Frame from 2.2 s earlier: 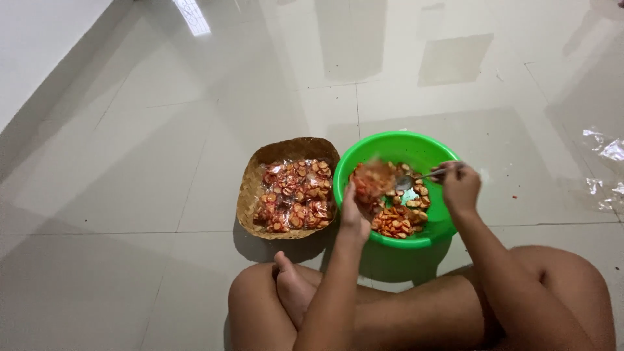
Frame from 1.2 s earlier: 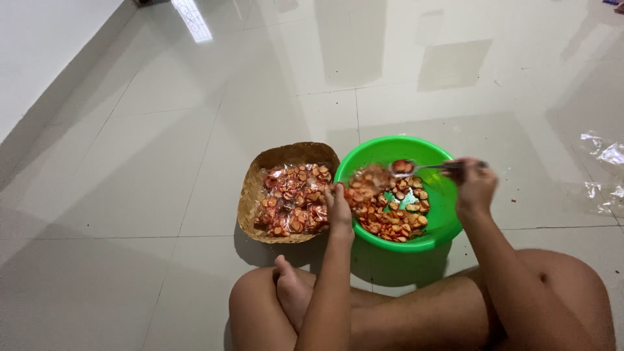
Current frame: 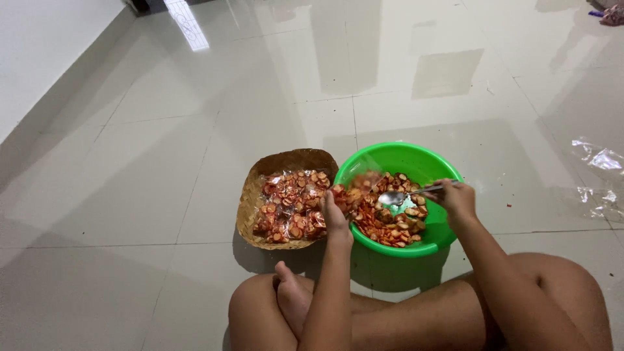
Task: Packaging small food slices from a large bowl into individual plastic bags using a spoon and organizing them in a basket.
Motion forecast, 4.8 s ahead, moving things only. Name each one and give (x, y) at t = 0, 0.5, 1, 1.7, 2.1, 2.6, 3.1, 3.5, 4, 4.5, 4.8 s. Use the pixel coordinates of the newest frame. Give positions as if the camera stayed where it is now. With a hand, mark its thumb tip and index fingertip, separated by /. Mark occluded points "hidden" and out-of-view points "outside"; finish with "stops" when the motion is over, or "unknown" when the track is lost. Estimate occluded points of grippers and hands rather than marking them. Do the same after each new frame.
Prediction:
metal spoon: (417, 191) (429, 172) (436, 185) (454, 205) (432, 216) (428, 210) (439, 198) (427, 171) (410, 180) (418, 183) (421, 165)
clear plastic bag of food slices: (355, 193) (360, 195) (350, 202) (356, 218) (360, 219) (367, 224) (361, 188) (350, 173) (353, 164) (355, 169) (357, 168)
left hand: (327, 191)/(326, 197) (335, 190)/(341, 194) (322, 199)/(331, 203) (329, 219)/(346, 217) (332, 223)/(353, 218) (342, 221)/(364, 217) (335, 184)/(344, 180) (326, 168)/(341, 163) (325, 165)/(341, 165) (328, 168)/(342, 167) (331, 167)/(345, 165)
right hand: (445, 181)/(436, 184) (466, 167)/(454, 170) (475, 180)/(462, 184) (491, 201)/(477, 204) (464, 209)/(451, 212) (462, 208)/(451, 211) (471, 192)/(464, 194) (451, 161)/(444, 165) (425, 168)/(419, 174) (436, 163)/(430, 173) (439, 163)/(431, 165)

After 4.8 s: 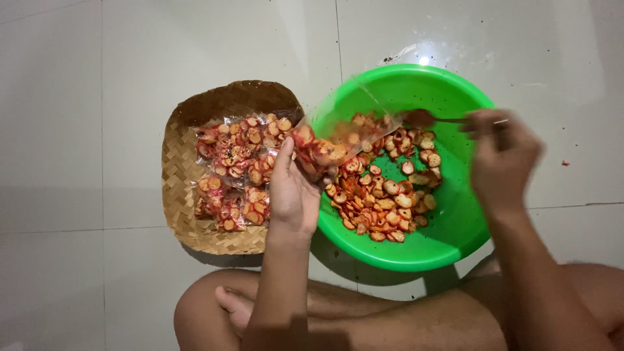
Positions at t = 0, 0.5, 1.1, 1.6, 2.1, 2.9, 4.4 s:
metal spoon: (449, 120) (429, 125) (408, 151) (429, 170) (451, 125) (407, 166) (433, 138)
left hand: (289, 140)/(316, 130) (285, 136)/(319, 141) (286, 140)/(318, 144) (288, 143)/(317, 146) (288, 145)/(317, 143) (289, 144)/(319, 131) (290, 142)/(318, 143)
right hand: (482, 119)/(467, 121) (456, 123)/(445, 127) (421, 142)/(411, 147) (431, 151)/(427, 169) (477, 119)/(462, 124) (408, 156)/(398, 157) (459, 120)/(441, 131)

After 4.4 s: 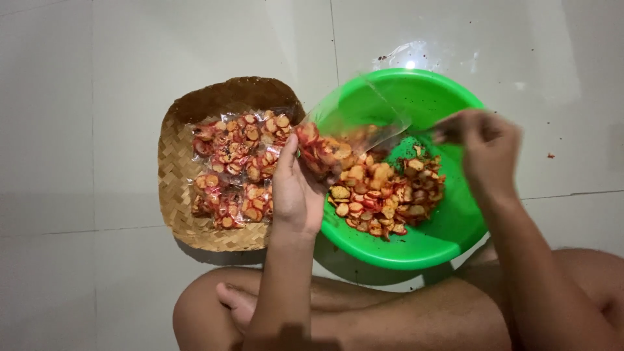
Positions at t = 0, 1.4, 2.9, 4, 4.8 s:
metal spoon: (431, 131) (418, 154) (438, 147) hidden outside
clear plastic bag of food slices: (340, 135) (340, 135) (335, 147) outside outside
left hand: (292, 134)/(320, 135) (291, 136)/(319, 134) (291, 135)/(311, 139) outside outside
right hand: (455, 113)/(438, 124) (434, 127)/(421, 144) (483, 117)/(462, 131) unknown

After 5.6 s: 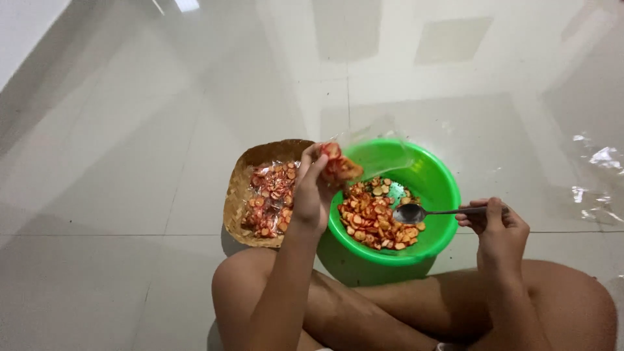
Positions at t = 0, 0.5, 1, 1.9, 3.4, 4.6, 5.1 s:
metal spoon: (447, 212) (432, 212) (441, 219) (433, 195) (415, 207) (462, 186) (425, 189)
clear plastic bag of food slices: (353, 159) (354, 167) (332, 177) (353, 179) (367, 192) (364, 189) (367, 199)
left hand: (327, 160)/(324, 149) (328, 167)/(331, 164) (305, 180)/(306, 174) (329, 174)/(330, 173) (341, 185)/(325, 187) (350, 187)/(330, 185) (357, 192)/(354, 190)
right hand: (494, 199)/(473, 207) (471, 202)/(455, 210) (488, 214)/(465, 219) (446, 185)/(440, 191) (426, 191)/(418, 203) (501, 173)/(479, 183) (462, 179)/(443, 187)

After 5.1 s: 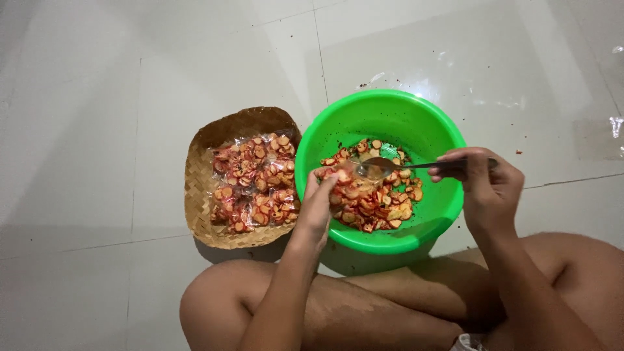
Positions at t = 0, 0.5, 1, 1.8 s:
metal spoon: (423, 166) (446, 157) (443, 158) (439, 169)
clear plastic bag of food slices: (351, 181) (351, 175) (319, 175) (320, 170)
left hand: (336, 175)/(334, 171) (330, 165)/(336, 167) (288, 164)/(306, 157) (289, 173)/(292, 160)
right hand: (474, 148)/(447, 160) (519, 149)/(476, 156) (499, 142)/(470, 153) (475, 147)/(455, 160)

